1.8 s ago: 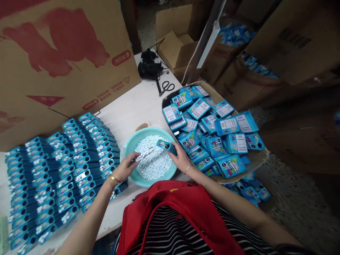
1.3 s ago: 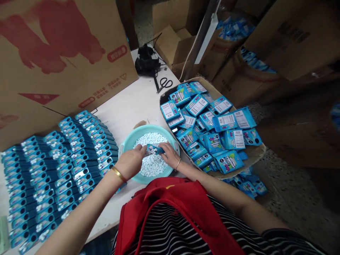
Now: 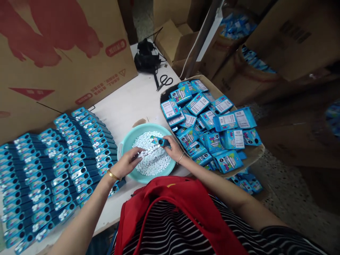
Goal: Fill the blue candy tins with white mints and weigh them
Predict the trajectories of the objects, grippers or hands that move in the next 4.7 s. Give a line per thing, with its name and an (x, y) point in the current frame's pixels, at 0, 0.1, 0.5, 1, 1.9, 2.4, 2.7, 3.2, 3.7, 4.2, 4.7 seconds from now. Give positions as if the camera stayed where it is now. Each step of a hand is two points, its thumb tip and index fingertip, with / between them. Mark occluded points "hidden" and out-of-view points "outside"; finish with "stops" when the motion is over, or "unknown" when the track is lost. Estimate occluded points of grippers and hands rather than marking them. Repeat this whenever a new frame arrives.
metal scoop: (147, 152) (147, 150) (151, 148) (152, 148) (151, 149) (142, 141) (151, 151) (154, 161) (150, 149) (143, 148) (153, 161)
blue candy tin: (159, 142) (158, 144) (157, 146) (161, 139) (156, 146) (160, 142) (160, 140) (160, 138) (154, 146) (159, 142) (159, 141)
left hand: (142, 158)/(145, 153) (142, 155)/(146, 151) (143, 152)/(148, 152) (150, 155)/(155, 151) (144, 153)/(148, 149) (136, 148)/(140, 144) (150, 159)/(155, 154) (151, 165)/(153, 159) (147, 153)/(148, 152) (140, 153)/(141, 151) (150, 163)/(150, 159)

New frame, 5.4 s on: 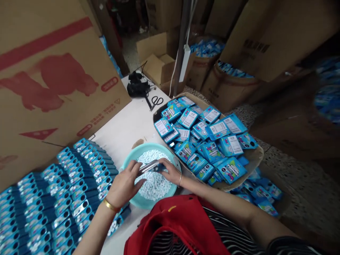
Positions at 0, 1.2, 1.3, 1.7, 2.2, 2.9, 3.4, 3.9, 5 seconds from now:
metal scoop: (148, 167) (121, 142) (134, 154) (151, 165) (150, 168) (147, 174) (143, 165) (157, 180) (145, 161)
blue candy tin: (154, 168) (100, 139) stops
blue candy tin: (164, 127) (164, 128) (164, 132) (166, 190) (163, 195) (157, 175) (165, 168) (169, 168) (164, 167)
left hand: (144, 179)/(145, 166) (116, 148)/(117, 147) (127, 157)/(129, 155) (148, 171)/(152, 168) (159, 185)/(161, 180) (142, 181)/(143, 180) (139, 172)/(143, 169) (156, 186)/(159, 181) (141, 169)/(144, 164)
right hand: (159, 171)/(156, 165) (163, 131)/(164, 124) (164, 135)/(166, 127) (172, 170)/(165, 176) (170, 201)/(157, 189) (155, 185)/(154, 166) (161, 178)/(164, 158) (163, 182)/(167, 159) (159, 177)/(163, 158)

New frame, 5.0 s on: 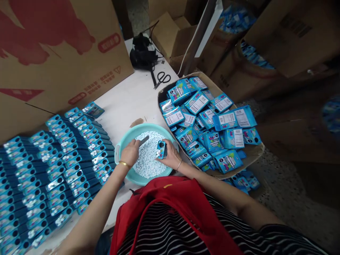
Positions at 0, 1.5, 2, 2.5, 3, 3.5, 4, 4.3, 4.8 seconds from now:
metal scoop: (143, 141) (144, 144) (156, 161) (143, 153) (147, 146) (152, 159) (145, 154) (147, 151) (146, 147)
left hand: (138, 148)/(141, 144) (139, 152)/(143, 147) (153, 169)/(156, 165) (136, 160)/(138, 156) (139, 153)/(145, 148) (148, 165)/(154, 163) (139, 157)/(142, 154) (139, 155)/(143, 155) (147, 154)/(141, 150)
right hand: (156, 159)/(162, 140) (158, 160)/(163, 141) (158, 160)/(165, 139) (156, 162)/(159, 143) (155, 160)/(159, 141) (158, 157)/(165, 138) (157, 163)/(162, 143) (153, 161)/(155, 143) (151, 160)/(156, 141)

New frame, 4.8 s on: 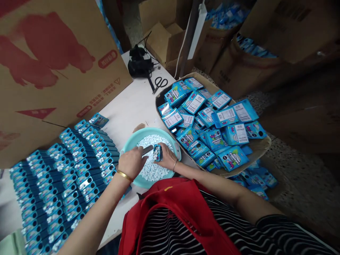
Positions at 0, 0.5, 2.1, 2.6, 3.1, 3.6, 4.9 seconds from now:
metal scoop: (147, 150) (139, 136) hidden (121, 154) (140, 163) (151, 161) (149, 164)
teal basin of white mints: (150, 157) (150, 157) (142, 161) (145, 157) stops
blue candy tin: (157, 153) (141, 142) (105, 123) stops
blue candy tin: (194, 103) (194, 103) (194, 103) (194, 103) (191, 103) (192, 102) (159, 147)
left hand: (148, 157)/(143, 154) (137, 144)/(136, 142) unknown
right hand: (154, 162)/(157, 144) (144, 158)/(151, 136) (166, 166)/(169, 161) (164, 173)/(168, 169) (192, 111)/(200, 101) (189, 104)/(200, 97) (161, 143)/(163, 143)

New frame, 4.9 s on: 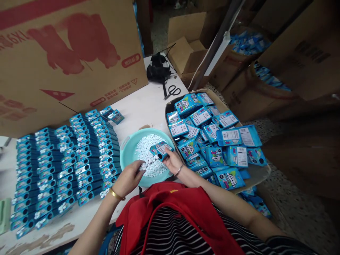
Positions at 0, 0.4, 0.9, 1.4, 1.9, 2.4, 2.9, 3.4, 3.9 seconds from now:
metal scoop: (149, 164) (150, 163) (144, 159) (142, 143) (150, 161) (149, 154) (141, 145) (156, 158) (148, 154)
blue candy tin: (161, 150) (159, 154) (153, 161) (166, 161) (168, 152) (154, 152) (158, 150) (160, 146) (155, 151)
left hand: (144, 170)/(146, 164) (141, 168)/(145, 165) (149, 167)/(146, 164) (139, 150)/(142, 148) (151, 163)/(153, 159) (141, 161)/(143, 158) (137, 151)/(140, 148) (153, 165)/(159, 161) (141, 160)/(145, 158)
right hand: (163, 147)/(165, 147) (161, 150)/(162, 150) (156, 165)/(155, 155) (167, 165)/(168, 156) (168, 157)/(172, 150) (161, 156)/(156, 150) (165, 156)/(161, 148) (162, 151)/(163, 144) (163, 155)/(157, 149)

